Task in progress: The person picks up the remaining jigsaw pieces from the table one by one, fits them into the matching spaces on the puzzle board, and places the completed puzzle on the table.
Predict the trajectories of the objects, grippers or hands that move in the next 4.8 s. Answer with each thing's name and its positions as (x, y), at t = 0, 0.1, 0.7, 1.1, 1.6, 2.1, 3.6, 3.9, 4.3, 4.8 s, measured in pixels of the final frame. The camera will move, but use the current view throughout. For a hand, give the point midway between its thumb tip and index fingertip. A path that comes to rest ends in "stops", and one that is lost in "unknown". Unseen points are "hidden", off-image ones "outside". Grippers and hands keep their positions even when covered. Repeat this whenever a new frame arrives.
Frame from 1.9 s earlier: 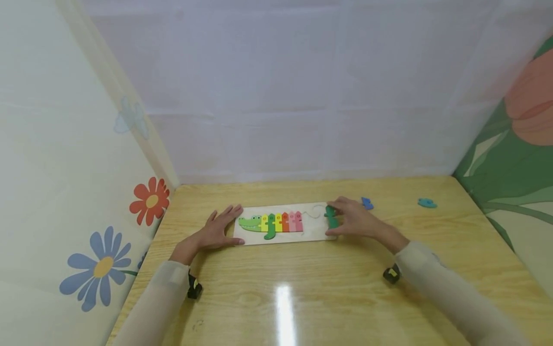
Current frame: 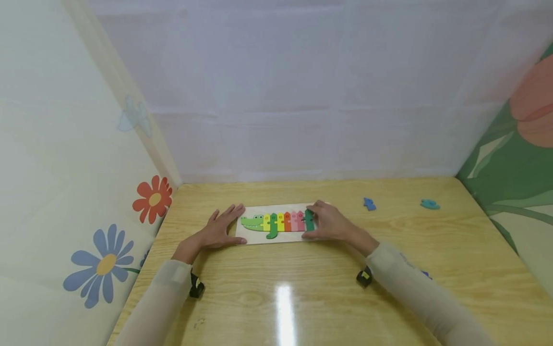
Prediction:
right hand: (295, 223) (295, 223) (294, 224) (294, 224) (295, 224) (297, 225) (326, 219) (333, 216) (346, 214) (356, 210)

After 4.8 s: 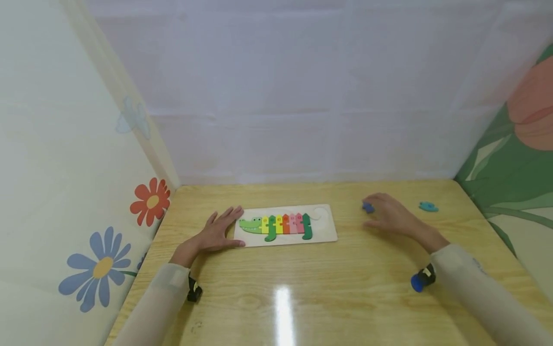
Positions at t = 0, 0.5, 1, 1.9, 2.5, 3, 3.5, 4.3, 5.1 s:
blue puzzle piece: (368, 208) (368, 208) (369, 206) (368, 206) (368, 207) (368, 207) (368, 208) (363, 209) (353, 212)
right hand: (355, 212) (356, 210) (357, 209) (357, 207) (357, 208) (357, 208) (357, 209) (353, 211) (342, 214)

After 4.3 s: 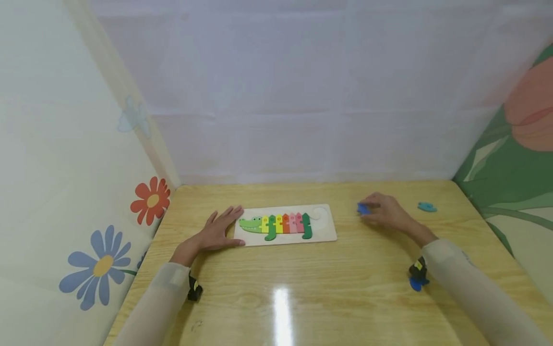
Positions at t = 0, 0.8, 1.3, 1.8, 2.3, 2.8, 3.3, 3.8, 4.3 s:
blue puzzle piece: (363, 209) (353, 211) (345, 214) (338, 216) (330, 218) (323, 219) (318, 221) stops
right hand: (352, 211) (341, 214) (333, 216) (326, 219) (317, 220) (311, 222) (306, 223) (304, 224) (302, 225)

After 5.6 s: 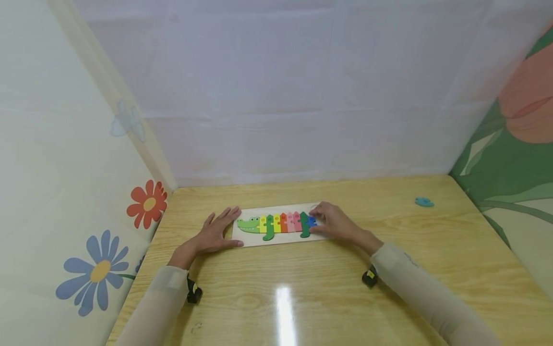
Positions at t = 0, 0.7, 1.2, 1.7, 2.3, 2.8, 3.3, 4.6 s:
right hand: (300, 224) (303, 220) (313, 217) (323, 216) (336, 215) (348, 213) (360, 210) (385, 208)

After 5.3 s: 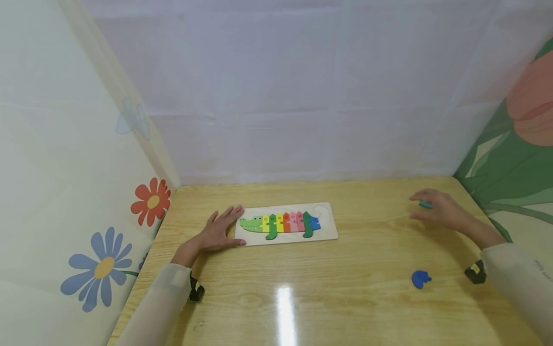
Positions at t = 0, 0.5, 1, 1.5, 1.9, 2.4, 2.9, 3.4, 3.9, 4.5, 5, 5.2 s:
teal puzzle piece: (426, 205) (426, 205) (426, 205) (426, 205) (426, 205) (428, 203) (428, 204) (428, 204) (425, 207) (422, 207) (418, 208) (415, 208)
right hand: (401, 208) (407, 205) (411, 204) (415, 204) (415, 204) (418, 204) (419, 204) (417, 205) (415, 208) (412, 209) (407, 210) (404, 211)

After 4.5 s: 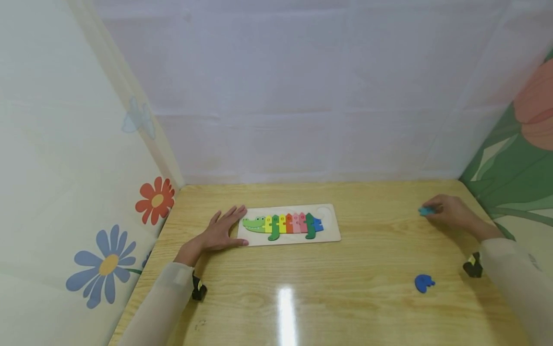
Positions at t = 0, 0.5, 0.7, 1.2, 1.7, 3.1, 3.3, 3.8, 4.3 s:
teal puzzle piece: (426, 210) (422, 211) (419, 211) (412, 211) (403, 209) (382, 209) (380, 210) (371, 210) (361, 216)
right hand: (416, 212) (411, 213) (408, 213) (400, 213) (391, 211) (371, 211) (369, 212) (360, 213) (351, 217)

